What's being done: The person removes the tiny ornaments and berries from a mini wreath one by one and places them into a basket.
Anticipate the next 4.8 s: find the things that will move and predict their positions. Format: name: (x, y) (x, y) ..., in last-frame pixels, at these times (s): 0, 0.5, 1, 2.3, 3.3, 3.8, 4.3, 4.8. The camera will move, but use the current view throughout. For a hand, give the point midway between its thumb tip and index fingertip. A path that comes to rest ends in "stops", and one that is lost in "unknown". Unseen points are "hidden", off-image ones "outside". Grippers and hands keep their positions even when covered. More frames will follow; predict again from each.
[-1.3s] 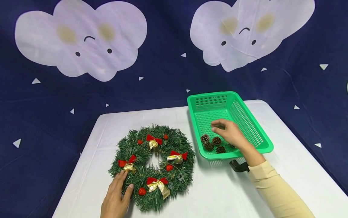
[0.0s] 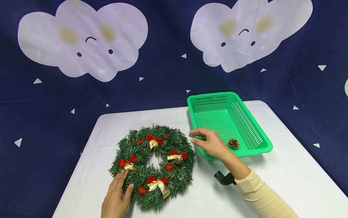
right hand: (190, 138) (184, 143) (177, 148) (167, 165) (166, 169) stops

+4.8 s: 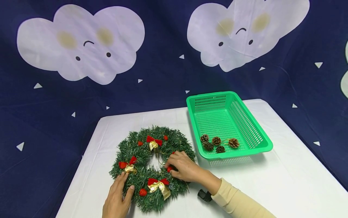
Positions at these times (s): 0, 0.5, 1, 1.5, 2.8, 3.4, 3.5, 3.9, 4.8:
red berry ornament: (169, 169) (170, 168) (169, 163) (169, 157) (183, 140) (192, 137) (194, 135) (201, 134) (208, 133)
right hand: (168, 171) (169, 170) (168, 163) (168, 157) (182, 139) (191, 136) (193, 135) (200, 133) (207, 132)

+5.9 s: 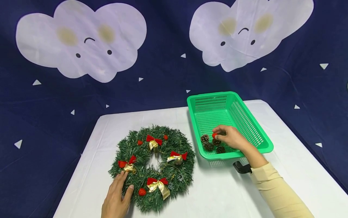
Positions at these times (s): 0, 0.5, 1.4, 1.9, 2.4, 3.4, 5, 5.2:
red berry ornament: (215, 135) (216, 146) stops
right hand: (214, 135) (214, 133) (196, 128) (187, 130) (179, 129) (168, 133) (165, 137) (165, 137)

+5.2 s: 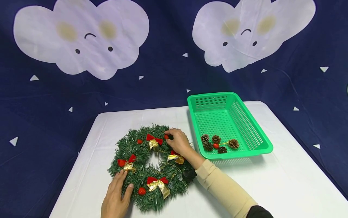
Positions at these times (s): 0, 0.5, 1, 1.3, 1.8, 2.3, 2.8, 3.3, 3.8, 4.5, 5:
red berry ornament: (166, 137) (166, 137) (166, 135) (166, 135) (171, 132) (181, 130) (192, 129) (202, 128) (208, 128) (213, 131) (216, 134)
right hand: (165, 136) (165, 137) (165, 136) (165, 135) (170, 133) (180, 130) (191, 129) (201, 128) (207, 128) (213, 132) (215, 135)

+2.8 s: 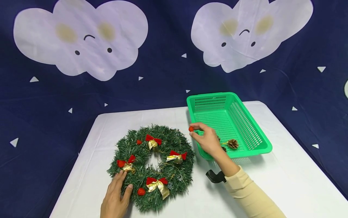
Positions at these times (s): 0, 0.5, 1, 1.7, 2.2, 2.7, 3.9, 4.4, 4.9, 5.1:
red berry ornament: (191, 129) (202, 129) (207, 128) (212, 131) (215, 135) (209, 141) stops
right hand: (190, 129) (201, 128) (206, 128) (212, 132) (214, 135) (214, 134) (187, 134) (169, 152) (152, 171) (148, 177)

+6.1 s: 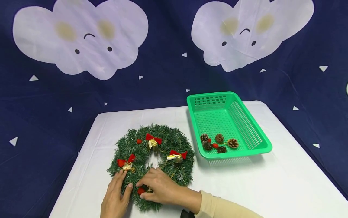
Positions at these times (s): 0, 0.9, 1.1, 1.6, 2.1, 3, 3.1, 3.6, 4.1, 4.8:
red berry ornament: (141, 191) (141, 191) (140, 191) (140, 191) (141, 191) (145, 174) (146, 172) (154, 163) (165, 152) (183, 140)
right hand: (138, 192) (138, 192) (138, 191) (138, 192) (138, 191) (144, 175) (145, 172) (153, 162) (164, 152) (182, 140)

